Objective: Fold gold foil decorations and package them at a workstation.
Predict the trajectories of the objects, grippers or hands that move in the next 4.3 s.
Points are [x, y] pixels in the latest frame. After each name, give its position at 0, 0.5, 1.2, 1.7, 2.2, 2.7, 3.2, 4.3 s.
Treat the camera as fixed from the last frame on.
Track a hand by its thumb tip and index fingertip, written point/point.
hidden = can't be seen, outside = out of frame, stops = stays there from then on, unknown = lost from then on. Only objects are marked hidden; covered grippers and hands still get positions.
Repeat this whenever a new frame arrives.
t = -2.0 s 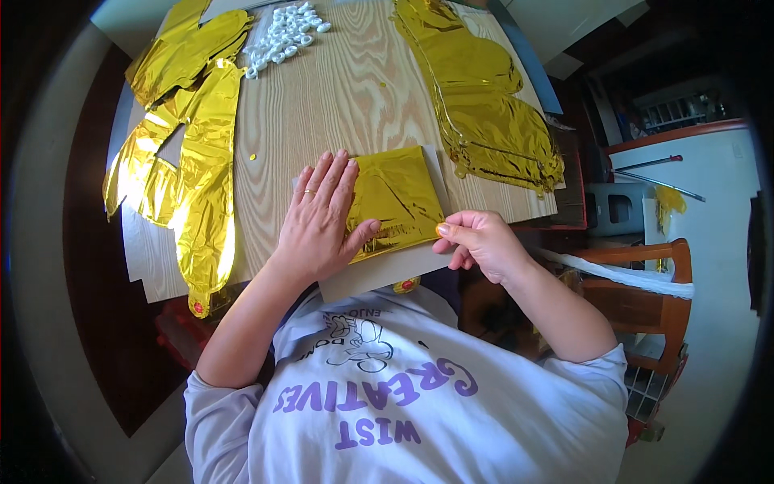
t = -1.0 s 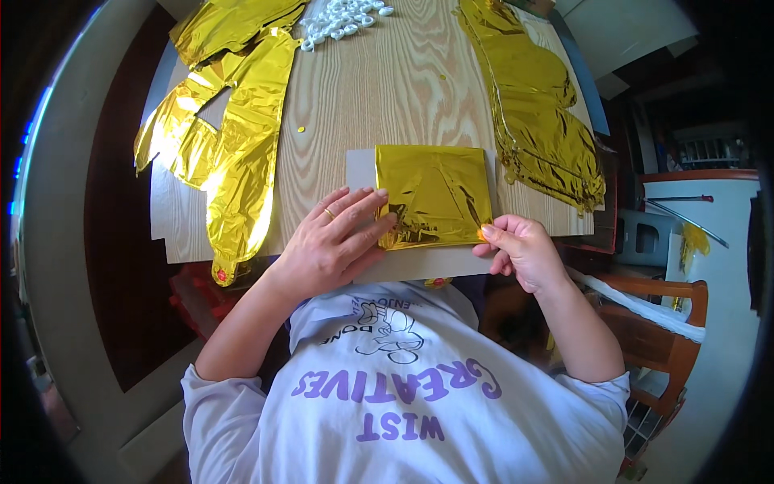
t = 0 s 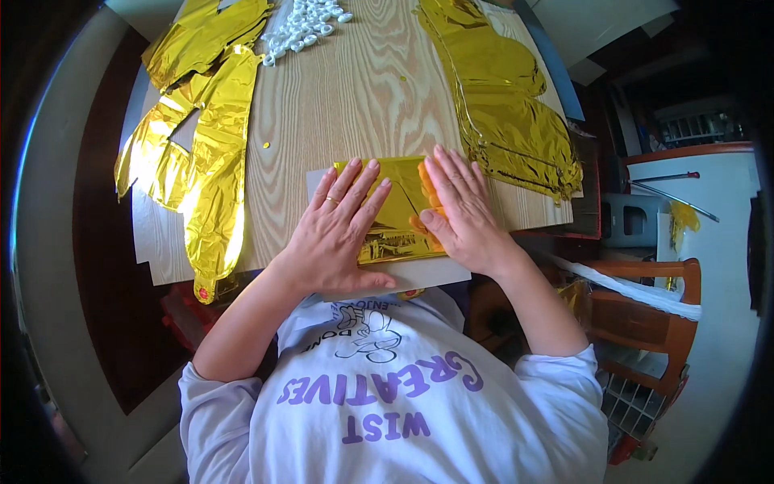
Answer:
folded gold foil balloon: [389, 209] [397, 208] [391, 225] [385, 241] [370, 252] [378, 261] [375, 263] [368, 268]
cardboard backing card: [387, 226] [383, 227] [390, 248] [385, 256] [369, 263] [372, 273] [372, 274] [379, 270]
left hand: [398, 276]/[385, 179] [412, 237]/[399, 152] [415, 247]/[404, 167] [399, 264]/[386, 192] [329, 277]/[250, 200] [336, 296]/[251, 216] [336, 294]/[255, 218] [359, 201]/[350, 201]
right hand: [423, 215]/[434, 162] [459, 257]/[449, 269] [464, 270]/[457, 281] [445, 266]/[436, 271] [448, 283]/[439, 273] [449, 307]/[439, 278] [446, 305]/[438, 277] [443, 297]/[440, 273]

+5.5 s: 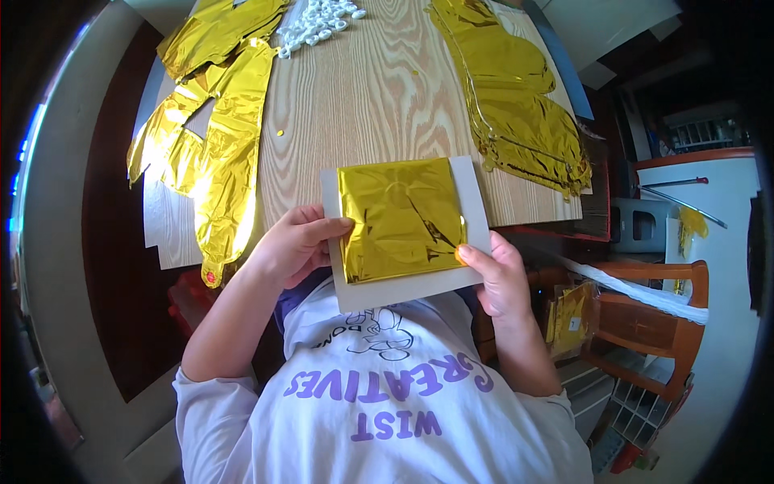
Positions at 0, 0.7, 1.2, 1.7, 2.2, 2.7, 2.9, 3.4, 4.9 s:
folded gold foil balloon: [400, 220] [402, 202] [399, 198] [396, 199] [402, 197] [402, 199] [401, 198] [397, 187] [390, 182]
cardboard backing card: [405, 232] [404, 213] [402, 210] [399, 212] [405, 211] [491, 212] [557, 150] [389, 160] [381, 158]
left hand: [347, 219]/[356, 225] [414, 218]/[394, 152] [414, 220]/[392, 149] [400, 212]/[366, 146] [412, 213]/[385, 150] [412, 212]/[391, 148] [413, 217]/[390, 150] [399, 206]/[383, 150] [385, 167]/[379, 115]
right hand: [464, 247]/[462, 232] [454, 235]/[466, 218] [444, 204]/[471, 157] [405, 196]/[434, 137] [496, 194]/[502, 180] [537, 244]/[528, 245] [590, 209]/[583, 205] [457, 190]/[473, 189] [455, 212]/[448, 222]

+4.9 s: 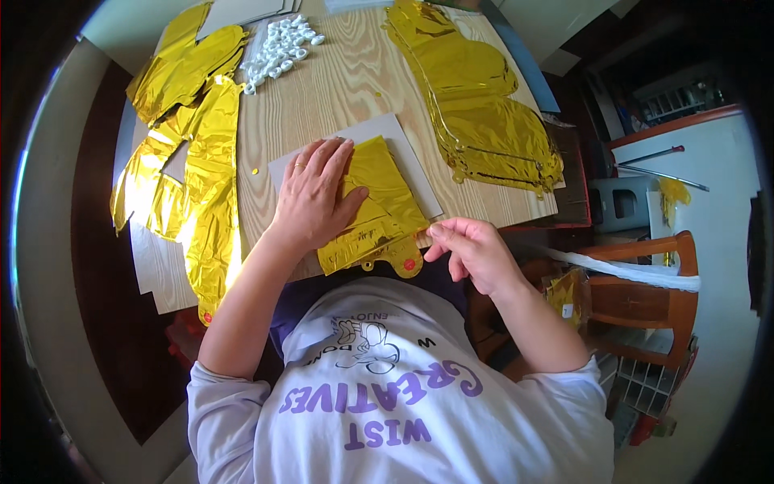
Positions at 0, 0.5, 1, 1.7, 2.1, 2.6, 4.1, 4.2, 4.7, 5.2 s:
folded gold foil balloon: [366, 206] [368, 198] [370, 188] [370, 185] [368, 182] [350, 175] stops
left hand: [360, 191]/[348, 142] [358, 184]/[351, 141] [365, 173]/[365, 132] [382, 178]/[383, 134] [351, 173]/[347, 123] [349, 173]/[315, 118] [376, 180]/[332, 133] [364, 183]/[323, 137] [310, 187]/[307, 147] [318, 244]/[323, 194]
right hand: [432, 227]/[427, 236] [420, 206]/[421, 211] [426, 201]/[433, 188] [417, 186]/[420, 151] [380, 174]/[390, 123] [367, 167]/[381, 115] [370, 167]/[377, 116] [369, 166]/[377, 116] [385, 160]/[381, 117] [419, 216]/[404, 195]

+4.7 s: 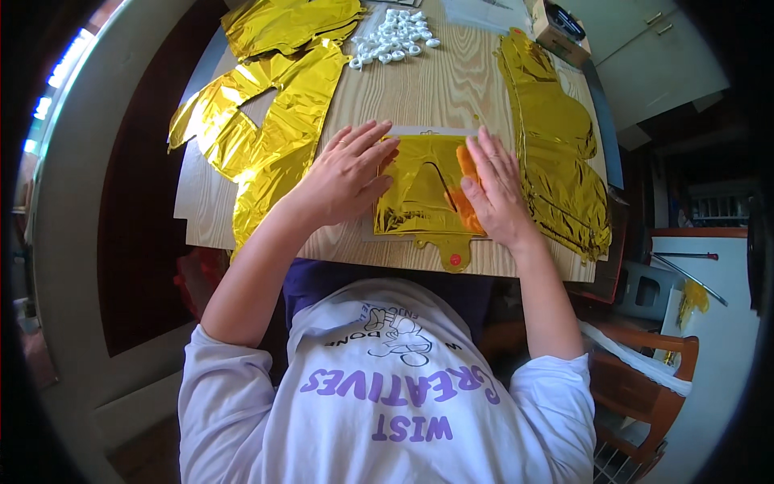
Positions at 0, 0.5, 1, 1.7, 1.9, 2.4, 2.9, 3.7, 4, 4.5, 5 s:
folded gold foil balloon: [426, 185] [428, 185] [428, 182] [432, 180] [430, 180] [429, 175] [438, 160] [435, 168] [438, 165] [433, 187] [431, 204]
left hand: [386, 180]/[395, 141] [375, 236]/[398, 191] [377, 236]/[393, 192] [378, 234]/[396, 189] [376, 238]/[395, 189] [386, 219]/[402, 178] [377, 167]/[390, 153] [381, 161]/[391, 152] [383, 169]/[396, 159] [382, 216]/[406, 189] [380, 252]/[381, 154]
right hand: [464, 181]/[472, 140] [476, 243]/[470, 220] [485, 186]/[483, 158] [482, 161]/[481, 139] [490, 206]/[486, 179] [474, 203]/[471, 191] [475, 252]/[479, 204] [456, 198]/[454, 187] [450, 188]/[484, 158] [507, 204]/[508, 170] [442, 184]/[467, 148]

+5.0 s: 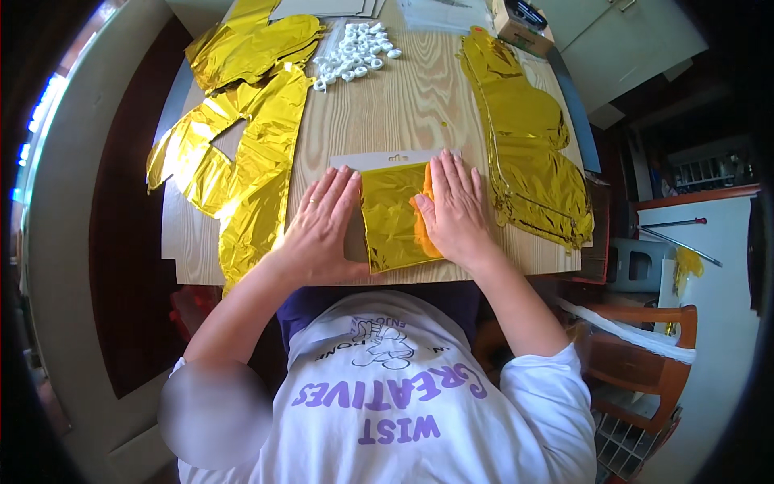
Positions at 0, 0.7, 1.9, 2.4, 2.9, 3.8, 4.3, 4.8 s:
folded gold foil balloon: [409, 217] [396, 208] hidden [403, 200] [400, 192] [403, 190] [395, 216] [395, 224]
cardboard backing card: [395, 211] [395, 211] [395, 211] [395, 211] [395, 211] [396, 210] [388, 232] [392, 219]
small white ribbon coil: hidden hidden [389, 66] [435, 192] [431, 190] hidden hidden hidden
left hand: [365, 270]/[354, 174] [395, 245]/[378, 174] unknown
right hand: [418, 196]/[439, 156] [409, 199]/[435, 154] [396, 64]/[392, 63] [444, 186]/[441, 180] [439, 187]/[439, 183] [457, 255]/[467, 250] [408, 197]/[409, 157] [412, 208]/[417, 166]

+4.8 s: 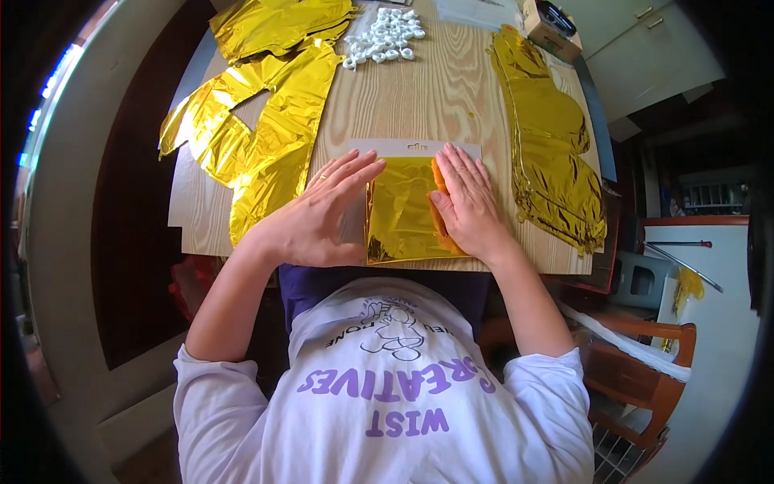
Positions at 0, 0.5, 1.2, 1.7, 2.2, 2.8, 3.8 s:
folded gold foil balloon: [416, 208] [427, 205] [418, 208] [421, 207] [410, 207] [404, 207] [398, 212]
cardboard backing card: [414, 203] [419, 201] [411, 198] [410, 204] [395, 207] [392, 210] [385, 208]
left hand: [364, 255]/[383, 162] [401, 256]/[415, 163] [436, 191]/[454, 159] [435, 161]/[427, 150] [419, 160]/[396, 152] [408, 166]/[393, 140] [434, 240]/[410, 147]
right hand: [433, 194]/[442, 153] [445, 183]/[454, 147] [472, 246]/[462, 256] [472, 241]/[468, 243] [466, 233]/[460, 225] [462, 230]/[465, 200] [411, 207]/[413, 151]

